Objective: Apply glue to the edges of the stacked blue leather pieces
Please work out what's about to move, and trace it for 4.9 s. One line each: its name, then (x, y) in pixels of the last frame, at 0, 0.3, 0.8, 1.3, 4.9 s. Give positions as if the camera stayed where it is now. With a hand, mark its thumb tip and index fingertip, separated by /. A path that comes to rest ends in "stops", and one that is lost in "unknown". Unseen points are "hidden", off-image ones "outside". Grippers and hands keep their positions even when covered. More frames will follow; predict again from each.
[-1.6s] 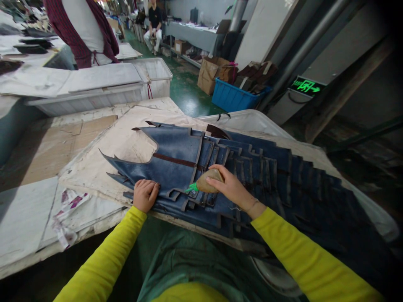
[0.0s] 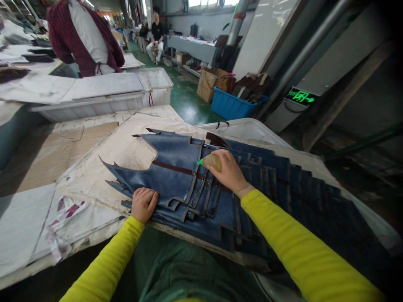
glue bottle with green nozzle: (212, 162) (212, 150) (216, 151) (217, 143) hidden
right hand: (209, 166)/(210, 154) (209, 154)/(211, 142) (212, 154)/(217, 144) (211, 146)/(217, 136) outside

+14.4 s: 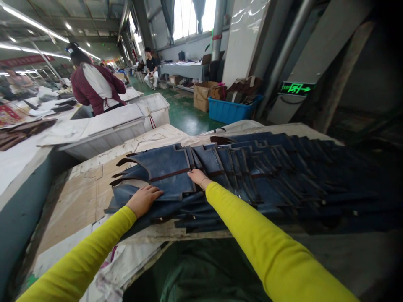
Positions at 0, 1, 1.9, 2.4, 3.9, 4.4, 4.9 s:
bundle of blue leather pieces: (157, 179) (161, 187) (165, 183) (166, 179) (147, 171) (158, 193) (158, 191)
left hand: (155, 198)/(165, 193) (154, 178)/(161, 176) (164, 158)/(165, 155) (163, 153)/(163, 152) unknown

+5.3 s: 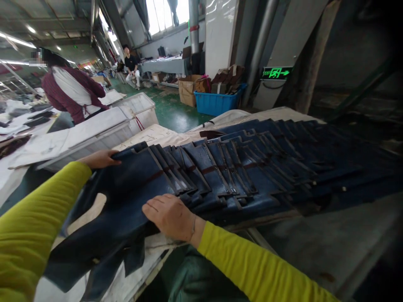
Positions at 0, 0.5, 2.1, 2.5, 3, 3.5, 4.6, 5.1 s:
bundle of blue leather pieces: (129, 193) (143, 203) (144, 198) (117, 185) (149, 183) (150, 184) (139, 183) (112, 166)
left hand: (123, 165)/(122, 160) (133, 176)/(136, 170) (137, 176)/(138, 171) (113, 150)/(114, 145) (142, 161)/(143, 158) (144, 163)/(148, 156) (135, 161)/(139, 157) (110, 134)/(113, 130)
right hand: (150, 216)/(147, 212) (161, 219)/(159, 219) (166, 208)/(164, 207) (132, 202)/(132, 202) (154, 207)/(154, 208) (147, 219)/(152, 204) (157, 204)/(156, 202) (139, 182)/(138, 177)

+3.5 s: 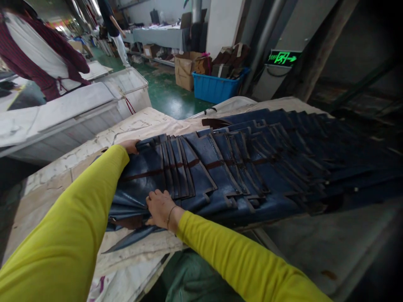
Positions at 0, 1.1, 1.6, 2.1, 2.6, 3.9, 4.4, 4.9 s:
bundle of blue leather pieces: (145, 180) (132, 181) (92, 164) (154, 193) (145, 203) (153, 191) (153, 197) (150, 196)
left hand: (137, 155)/(141, 146) (125, 153)/(130, 148) (88, 116)/(92, 111) (142, 166)/(140, 160) (166, 255)/(168, 247) (121, 233)/(127, 229) (89, 275)/(89, 263) (140, 248)/(147, 221)
right hand: (143, 223)/(149, 204) (156, 209)/(155, 206) (133, 190)/(132, 182) (187, 208)/(180, 204) (185, 212)/(183, 205) (182, 191)/(188, 196) (185, 205)/(190, 204) (188, 213)/(185, 209)

